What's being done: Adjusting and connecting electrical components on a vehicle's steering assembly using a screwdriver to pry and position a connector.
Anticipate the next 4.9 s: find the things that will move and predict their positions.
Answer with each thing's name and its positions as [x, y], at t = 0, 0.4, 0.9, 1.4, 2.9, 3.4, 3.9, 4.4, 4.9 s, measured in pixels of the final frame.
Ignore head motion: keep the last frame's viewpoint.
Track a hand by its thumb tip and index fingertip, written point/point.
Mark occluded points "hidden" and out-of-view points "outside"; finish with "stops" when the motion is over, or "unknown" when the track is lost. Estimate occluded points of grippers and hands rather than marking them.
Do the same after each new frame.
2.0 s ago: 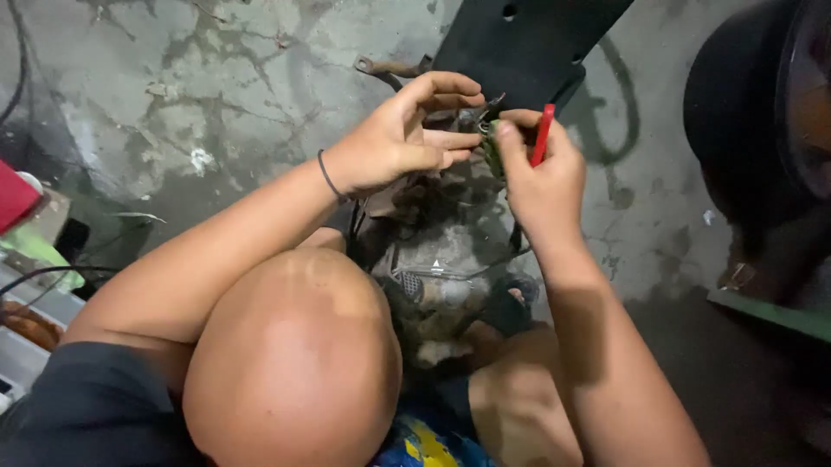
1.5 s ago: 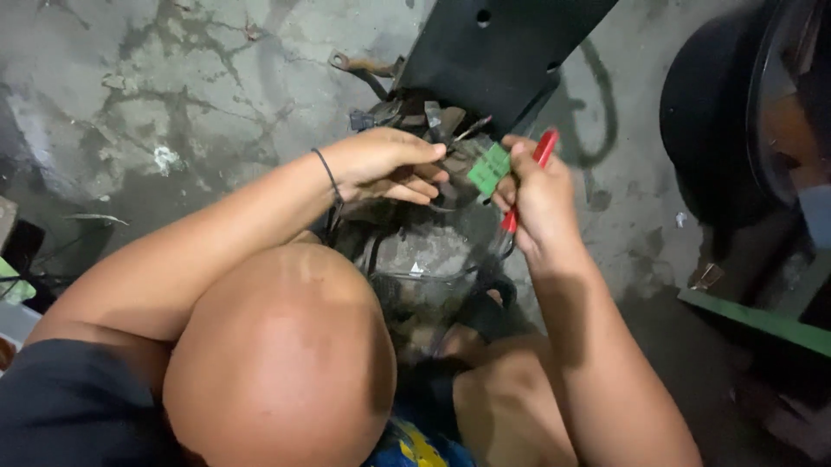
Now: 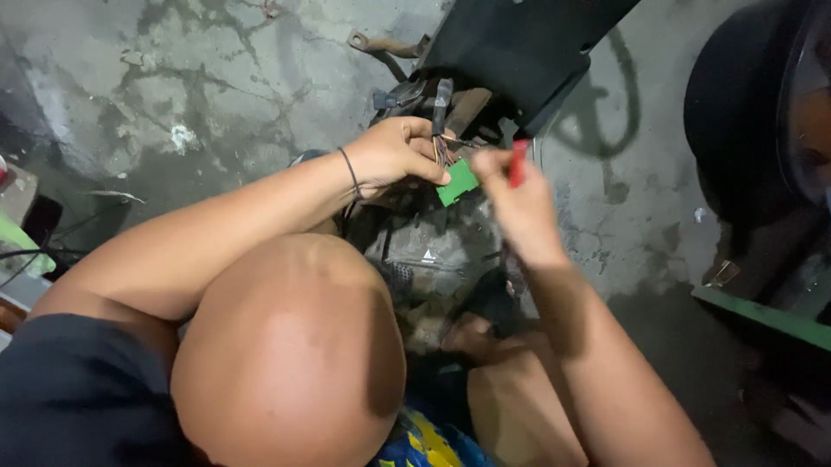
red-handled brush: [517, 182] [541, 158] [458, 188] [505, 177] [484, 127] [469, 163] [455, 189] [481, 185] [473, 197]
green wiring connector: [456, 183] [434, 188] [430, 188] [434, 185] [359, 115] [375, 135] [375, 143] [370, 115] [383, 142]
left hand: [453, 181]/[453, 140] [423, 182]/[427, 156] [427, 179]/[427, 133] [425, 180]/[429, 145] [366, 114]/[378, 88] [393, 154]/[394, 113] [378, 152]/[387, 121] [375, 126]/[389, 96] [381, 148]/[397, 114]
right hand: [476, 154]/[487, 163] [529, 155]/[520, 155] [446, 190]/[443, 185] [491, 160]/[487, 163] [478, 136]/[473, 126] [471, 159]/[459, 158] [449, 177]/[444, 181] [476, 189]/[471, 181] [463, 207]/[456, 191]

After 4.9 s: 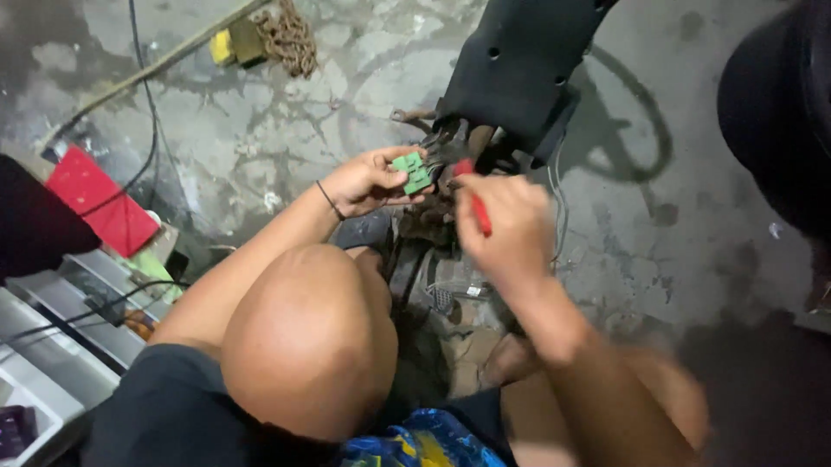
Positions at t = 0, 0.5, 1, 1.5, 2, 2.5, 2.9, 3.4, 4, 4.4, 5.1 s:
red-handled brush: [470, 189] [469, 195] [487, 185] [488, 183] [499, 191] [488, 147] [457, 160] [462, 155] [457, 181] [494, 151] [512, 151]
green wiring connector: [412, 173] [413, 163] [421, 172] [425, 152] [445, 149] [399, 125] [396, 126] [391, 173] [399, 171] hidden hidden
small dark gray connector: [411, 143] [411, 143] [411, 143] [411, 143] [411, 143] [411, 143] [411, 143] [411, 143] [403, 125] [420, 140] [447, 146]
left hand: [409, 176]/[422, 151] [410, 158]/[427, 138] [408, 175]/[426, 147] [432, 161]/[430, 129] [456, 156]/[454, 129] [397, 118]/[403, 117] [385, 110]/[399, 129] [392, 187]/[404, 157] [414, 135]/[394, 127] [425, 147]/[434, 126] [454, 155]/[451, 141]
right hand: [464, 199]/[456, 186] [471, 204]/[459, 194] [489, 190]/[477, 181] [493, 187]/[476, 181] [493, 193]/[485, 190] [490, 152]/[481, 141] [464, 158]/[453, 154] [461, 168]/[455, 156] [451, 183]/[450, 176] [503, 139]/[491, 143] [512, 152]/[504, 147]

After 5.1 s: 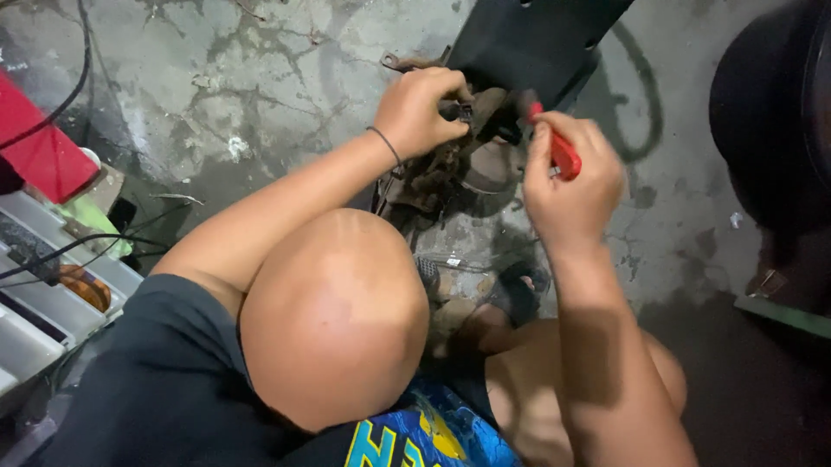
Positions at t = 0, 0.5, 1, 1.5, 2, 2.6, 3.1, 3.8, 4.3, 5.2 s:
red-handled brush: [545, 130] [494, 142] [491, 133] [519, 117] [497, 123] [511, 125] [484, 132] [484, 142] [490, 137] [494, 141]
green wiring connector: hidden [397, 148] [404, 149] [395, 138] [385, 125] [415, 171] [408, 170] [377, 134] [388, 124] [401, 152]
small dark gray connector: [456, 112] [408, 98] stops
left hand: [462, 122]/[462, 105] [413, 153]/[399, 112] [420, 173]/[422, 143] [466, 138]/[443, 113] [432, 91]/[442, 106] [443, 121]/[446, 131] [434, 131]/[440, 123] [419, 100]/[426, 113] [410, 136]/[413, 117] [410, 121]/[420, 124]
right hand: [546, 131]/[536, 123] [494, 140]/[484, 135] [487, 142]/[481, 135] [530, 112]/[518, 113] [496, 135]/[490, 115] [506, 138]/[498, 123] [480, 146]/[470, 132] [481, 157]/[474, 139] [488, 147]/[479, 133] [501, 139]/[485, 136]

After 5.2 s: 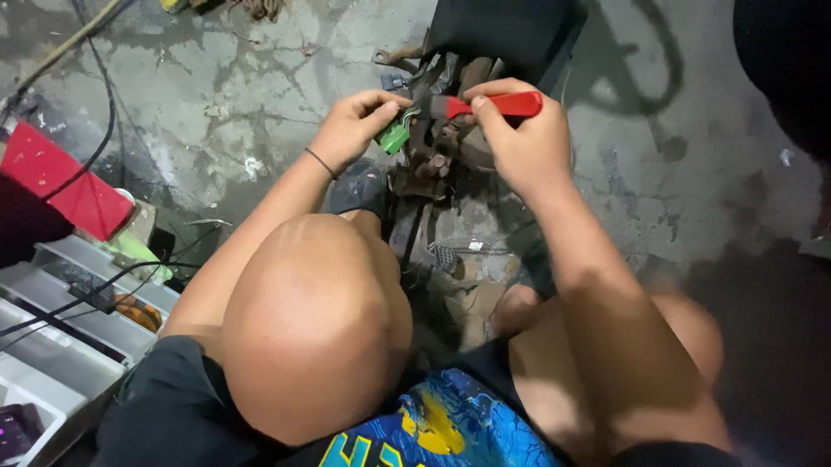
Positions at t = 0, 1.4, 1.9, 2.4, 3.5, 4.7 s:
red-handled brush: [475, 105] [526, 66] [528, 50] [521, 83] [478, 116] [488, 74]
green wiring connector: [393, 136] [432, 143] [419, 137] [406, 138] [457, 2] [415, 36]
left hand: [396, 104]/[409, 105] [442, 96]/[446, 81] [431, 86]/[430, 82] [422, 90]/[424, 89] [467, 16]/outside [415, 26]/[431, 46]
right hand: [481, 102]/[465, 102] [517, 54]/[498, 58] [522, 49]/[504, 57] [516, 76]/[508, 81] [487, 116]/[476, 110] [486, 99]/[474, 74]

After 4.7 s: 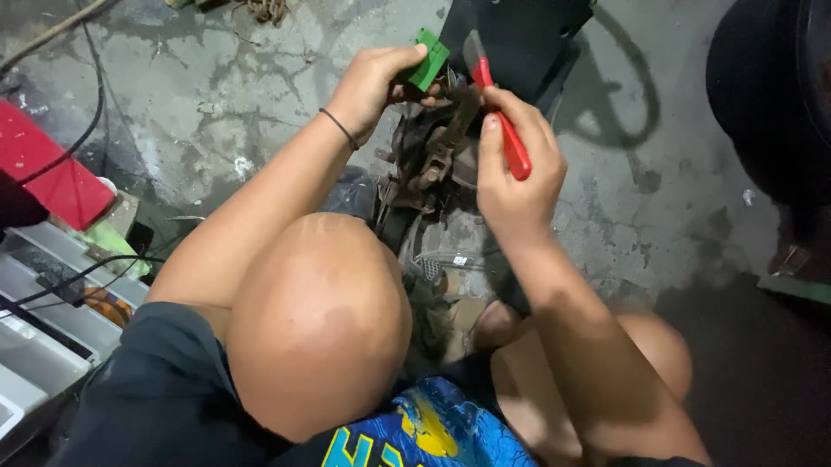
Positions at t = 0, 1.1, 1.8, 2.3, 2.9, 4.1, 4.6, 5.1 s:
red-handled brush: [495, 104] [484, 114] [457, 127] [462, 124] [456, 133] [453, 155] [443, 148] [453, 160]
green wiring connector: [425, 61] [396, 66] [376, 104] [380, 114] [377, 123] [396, 142] [401, 153] [395, 142]
left hand: [426, 52]/[438, 71] [395, 51]/[408, 63] [379, 110]/[378, 87] [381, 131]/[371, 93] [376, 146]/[370, 104] [401, 171]/[405, 131] [404, 171]/[401, 134] [401, 164]/[404, 127]
right hand: [491, 126]/[481, 102] [498, 114]/[484, 107] [467, 129]/[454, 120] [478, 125]/[462, 121] [468, 129]/[453, 129] [463, 149]/[451, 140] [452, 154]/[443, 145] [458, 158]/[448, 159]

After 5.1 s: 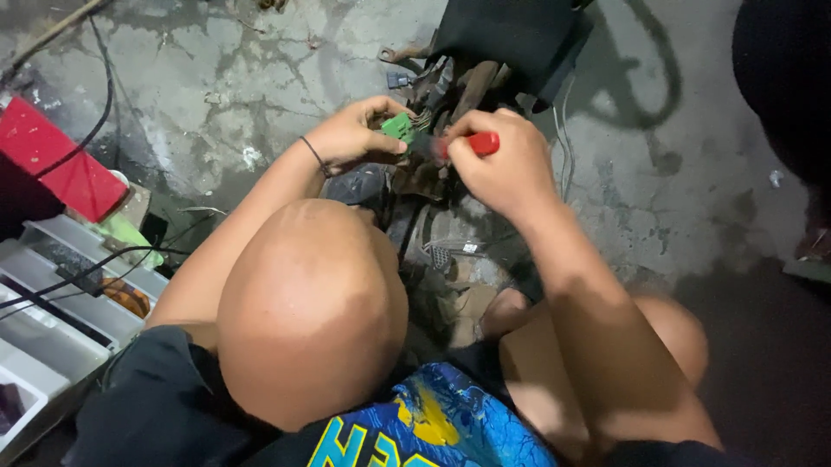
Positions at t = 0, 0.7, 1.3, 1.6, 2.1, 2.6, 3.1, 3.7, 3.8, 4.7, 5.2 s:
red-handled brush: [457, 147] [468, 115] [489, 94] [477, 94] [458, 100] [474, 119] [470, 87] [452, 99] [446, 108] [474, 88] [461, 102]
green wiring connector: [399, 130] [382, 107] [377, 99] [389, 125] [385, 127] [385, 127] [410, 150] hidden hidden hidden [370, 118]
left hand: [406, 152]/[408, 114] [381, 113]/[398, 84] [379, 125]/[382, 86] [365, 135]/[402, 123] [377, 145]/[395, 126] [376, 145]/[391, 129] [400, 152]/[425, 145] [430, 144]/[439, 150] [429, 144]/[437, 151] [416, 151]/[450, 133] [367, 115]/[369, 97]
right hand: [461, 144]/[451, 145] [474, 115]/[460, 113] [476, 110]/[465, 95] [472, 112]/[461, 99] [467, 113]/[458, 103] [458, 125]/[453, 116] [464, 110]/[457, 99] [448, 114]/[444, 102] [444, 123]/[440, 110] [469, 111]/[460, 97] [472, 113]/[459, 101]

